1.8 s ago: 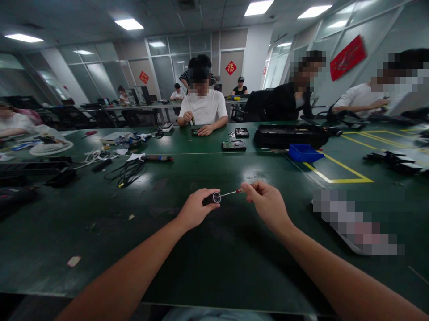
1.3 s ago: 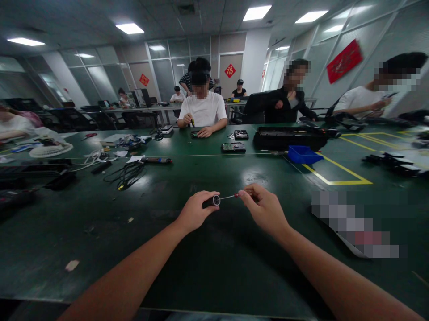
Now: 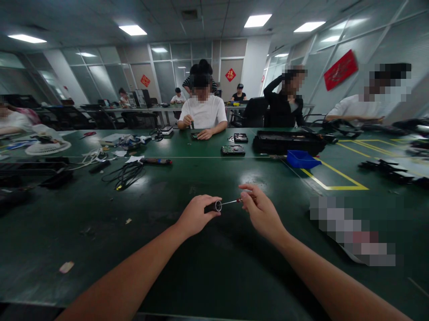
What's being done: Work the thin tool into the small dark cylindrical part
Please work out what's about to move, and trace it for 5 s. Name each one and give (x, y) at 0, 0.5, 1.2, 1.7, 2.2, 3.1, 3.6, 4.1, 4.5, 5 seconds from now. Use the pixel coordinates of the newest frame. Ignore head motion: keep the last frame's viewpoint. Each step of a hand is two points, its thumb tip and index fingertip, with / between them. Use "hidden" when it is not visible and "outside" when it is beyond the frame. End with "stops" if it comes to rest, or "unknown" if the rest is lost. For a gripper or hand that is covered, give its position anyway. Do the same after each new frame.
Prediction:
right hand: (242, 193)/(238, 189) (247, 187)/(245, 192) (244, 188)/(242, 194) (240, 197)/(237, 200) (242, 194)/(235, 194) (243, 192)/(237, 199) (246, 185)/(242, 193) (246, 187)/(242, 193) (241, 194)/(238, 196) (243, 194)/(237, 189)

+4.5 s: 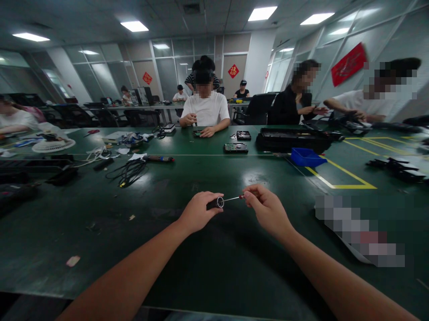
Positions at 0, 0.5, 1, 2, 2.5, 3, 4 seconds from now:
dark cylindrical part with silver rim: (216, 203) (216, 203) (216, 206) (217, 204) (216, 204) (207, 190) (187, 182)
left hand: (222, 210)/(225, 195) (222, 210)/(225, 196) (222, 211)/(226, 198) (221, 211)/(226, 196) (222, 210)/(225, 198) (216, 191)/(216, 187) (200, 182)/(200, 179)
right hand: (244, 191)/(242, 194) (246, 191)/(240, 186) (246, 189)/(239, 190) (250, 183)/(247, 189) (246, 191)/(243, 194) (248, 189)/(244, 193) (252, 186)/(248, 188)

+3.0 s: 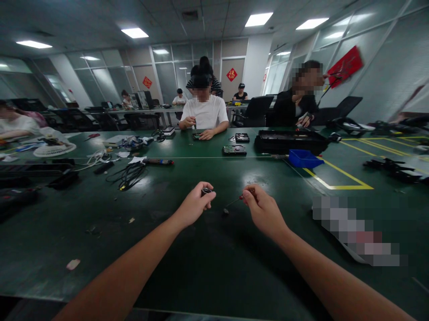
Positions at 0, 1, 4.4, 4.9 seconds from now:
dark cylindrical part with silver rim: (206, 193) (186, 184) hidden hidden
left hand: (215, 193)/(214, 190) (198, 184)/(199, 182) unknown

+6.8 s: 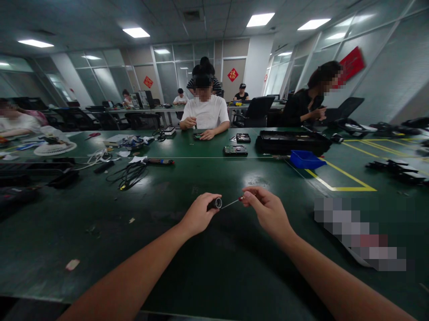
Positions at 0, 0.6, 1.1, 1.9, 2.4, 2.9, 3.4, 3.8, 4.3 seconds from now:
dark cylindrical part with silver rim: (214, 204) (217, 205) (216, 206) (216, 206) (216, 205) (217, 207) (217, 210) (216, 206) (222, 217)
left hand: (217, 209)/(223, 197) (221, 211)/(226, 198) (221, 210)/(225, 198) (220, 211)/(225, 199) (221, 209)/(226, 197) (221, 212)/(227, 199) (219, 213)/(226, 203) (219, 211)/(224, 199) (234, 222)/(231, 216)
right hand: (245, 193)/(241, 192) (247, 190)/(245, 190) (242, 196)/(243, 199) (245, 193)/(241, 194) (251, 185)/(249, 191) (248, 188)/(245, 194) (243, 196)/(241, 198) (246, 193)/(243, 196) (248, 191)/(245, 194)

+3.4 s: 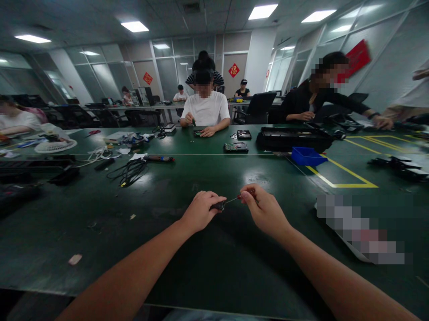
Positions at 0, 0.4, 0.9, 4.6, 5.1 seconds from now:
dark cylindrical part with silver rim: (217, 206) (216, 202) (222, 213) hidden hidden
left hand: (219, 210)/(226, 199) (219, 207)/(224, 196) (234, 218)/(231, 212) unknown

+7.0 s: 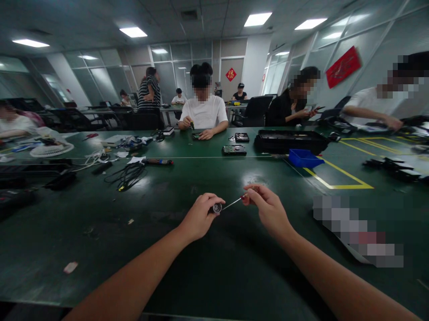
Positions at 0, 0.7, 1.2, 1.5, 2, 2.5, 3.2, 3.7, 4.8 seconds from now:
right hand: (248, 189)/(244, 190) (244, 194)/(244, 198) (242, 201)/(237, 199) (242, 194)/(237, 199) (242, 196)/(236, 197) (246, 193)/(238, 192) (250, 185)/(246, 191) (247, 188)/(244, 192) (246, 193)/(238, 194)

